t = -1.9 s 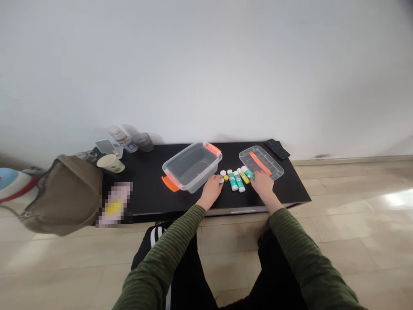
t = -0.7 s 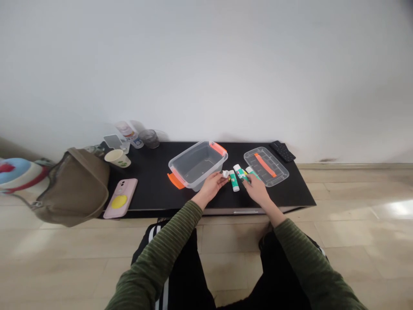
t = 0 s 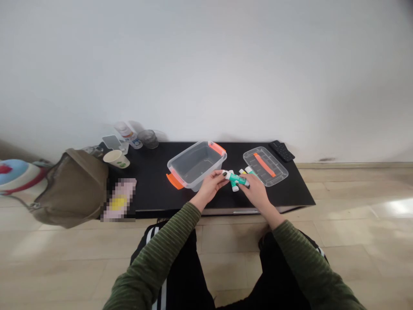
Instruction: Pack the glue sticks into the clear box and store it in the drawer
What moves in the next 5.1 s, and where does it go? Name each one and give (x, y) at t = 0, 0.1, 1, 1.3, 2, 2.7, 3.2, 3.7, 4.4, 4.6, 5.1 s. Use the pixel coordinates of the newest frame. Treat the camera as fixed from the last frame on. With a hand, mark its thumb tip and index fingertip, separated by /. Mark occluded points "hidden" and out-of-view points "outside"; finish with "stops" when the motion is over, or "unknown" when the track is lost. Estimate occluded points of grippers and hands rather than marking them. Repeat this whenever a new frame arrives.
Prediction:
white glue stick cap: (227, 175) (227, 175) (240, 173) stops
left hand: (226, 174)/(224, 173) (226, 174)/(225, 173) (223, 176)/(230, 168) (221, 181)/(230, 173) (222, 179)/(223, 176) (222, 172)/(221, 174) (224, 173)/(222, 173) (227, 176)/(226, 174) (224, 186)/(228, 184) stops
right hand: (241, 184)/(239, 177) (241, 184)/(238, 177) (245, 187)/(248, 185) (241, 186)/(244, 185) (232, 186)/(237, 187) (242, 188)/(241, 183) (243, 186)/(241, 179) (240, 188)/(237, 188) (235, 188)/(239, 185) (235, 187)/(240, 185) (251, 178)/(250, 178)

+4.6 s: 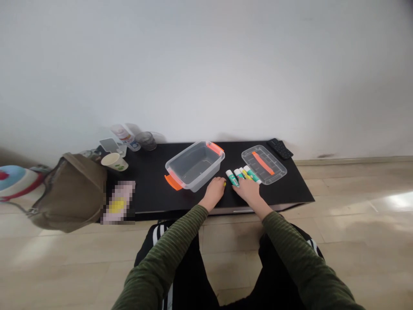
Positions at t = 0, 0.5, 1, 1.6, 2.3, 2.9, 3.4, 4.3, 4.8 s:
clear plastic box with orange latches: (195, 166) (195, 166) (195, 166) (195, 166) (195, 166) (195, 166) (195, 166) (207, 180) (207, 182)
yellow glue stick: (246, 175) (244, 174) (244, 174) (236, 172) (237, 175) (235, 177) (235, 177) (215, 183) (194, 204)
yellow glue stick cap: (225, 183) (225, 183) (226, 184) (226, 173) (226, 174) (228, 176) (228, 172) (207, 173) hidden
left hand: (223, 185)/(227, 184) (222, 186)/(227, 185) (225, 188)/(228, 186) (225, 171)/(224, 174) (225, 171)/(223, 174) (228, 175)/(225, 175) (222, 183)/(221, 174) (185, 190)/(181, 173) (187, 194)/(186, 176)
right hand: (234, 186)/(239, 184) (250, 176)/(249, 176) (247, 178)/(248, 177) (239, 175)/(237, 175) (241, 180)/(239, 174) (239, 181)/(239, 176) (240, 177)/(242, 182) (223, 184)/(224, 180) (197, 201)/(199, 196)

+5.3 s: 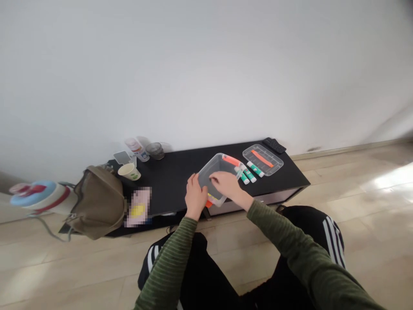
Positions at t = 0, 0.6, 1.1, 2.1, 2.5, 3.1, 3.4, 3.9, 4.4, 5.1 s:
green and white glue stick: (248, 174) (248, 174) (248, 174) (248, 174) (249, 174) (249, 175) (254, 157) (216, 179) (217, 182) (218, 186)
green and white glue stick: (243, 177) (241, 174) (247, 168) (216, 192) stops
right hand: (214, 179)/(210, 179) (244, 178)/(246, 177) (247, 173)/(250, 177) (221, 193)/(220, 188) (237, 163)/(234, 161) (250, 178)/(252, 178) (254, 165)/(254, 166) (221, 182)/(224, 180) unknown

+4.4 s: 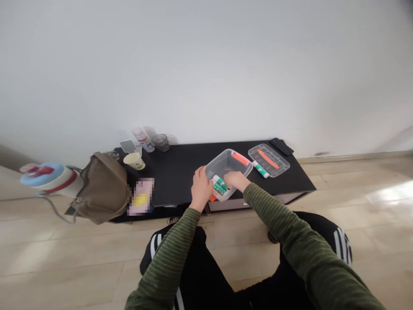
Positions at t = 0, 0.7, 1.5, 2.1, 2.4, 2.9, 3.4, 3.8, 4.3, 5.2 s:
clear plastic box with orange latches: (228, 175) (229, 175) (233, 172) (240, 173) stops
clear lid with orange handle: (269, 160) (269, 160) (269, 160) (269, 160) (269, 160) (272, 158) (271, 151) (290, 137) (246, 164) (241, 166)
green and white glue stick: (261, 170) (259, 167) (247, 152) (238, 174) (240, 174) (250, 170) (258, 165) stops
green and white glue stick: (221, 179) (222, 184) (229, 181) (234, 178) (236, 177) (241, 174) (240, 171) stops
green and white glue stick: (219, 188) (220, 188) (225, 185) (229, 182) (230, 181) (231, 180) (229, 175) stops
yellow glue stick: (217, 194) (218, 193) (223, 190) (225, 186) (226, 184) (226, 182) (223, 177) stops
left hand: (209, 181)/(207, 167) (209, 180)/(207, 166) (215, 176)/(215, 162) (220, 173)/(223, 160) (221, 172)/(225, 159) (220, 170)/(224, 158) (217, 165)/(215, 156) (217, 164)/(217, 161) unknown

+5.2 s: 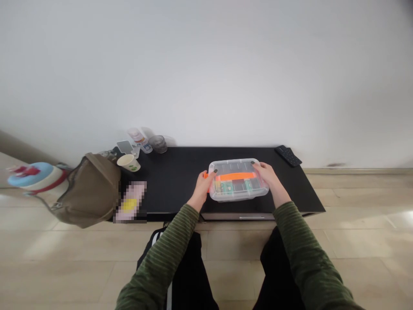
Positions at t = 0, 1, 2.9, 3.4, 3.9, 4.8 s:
clear plastic box with orange latches: (237, 183) (238, 183) (222, 196) (226, 209) (238, 248) (233, 243)
clear lid with orange handle: (238, 177) (238, 179) (222, 190) (227, 205) (238, 243) (233, 242)
pale cabinet drawer: (252, 217) (252, 217) (254, 226) (264, 266) (267, 278) (264, 273)
left hand: (216, 172)/(212, 171) (216, 177)/(214, 171) (199, 190)/(196, 183) (200, 207)/(192, 195) (215, 237)/(208, 223) (238, 276)/(238, 253)
right hand: (252, 164)/(253, 167) (259, 177)/(258, 172) (251, 232)/(251, 233) (261, 247)/(260, 251) unknown

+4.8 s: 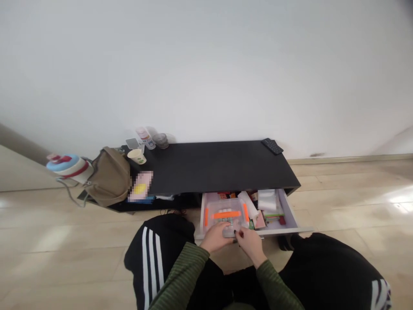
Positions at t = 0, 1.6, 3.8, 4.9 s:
clear plastic box with orange latches: (226, 215) hidden hidden (241, 174)
clear lid with orange handle: (226, 214) hidden hidden (241, 170)
pale cabinet drawer: (250, 233) (241, 197) (241, 197) (245, 203)
left hand: (231, 238)/(231, 223) (201, 224)/(219, 196) (167, 206)/(169, 204) (214, 198)/(214, 201)
right hand: (236, 233)/(239, 239) (256, 218)/(243, 194) unknown

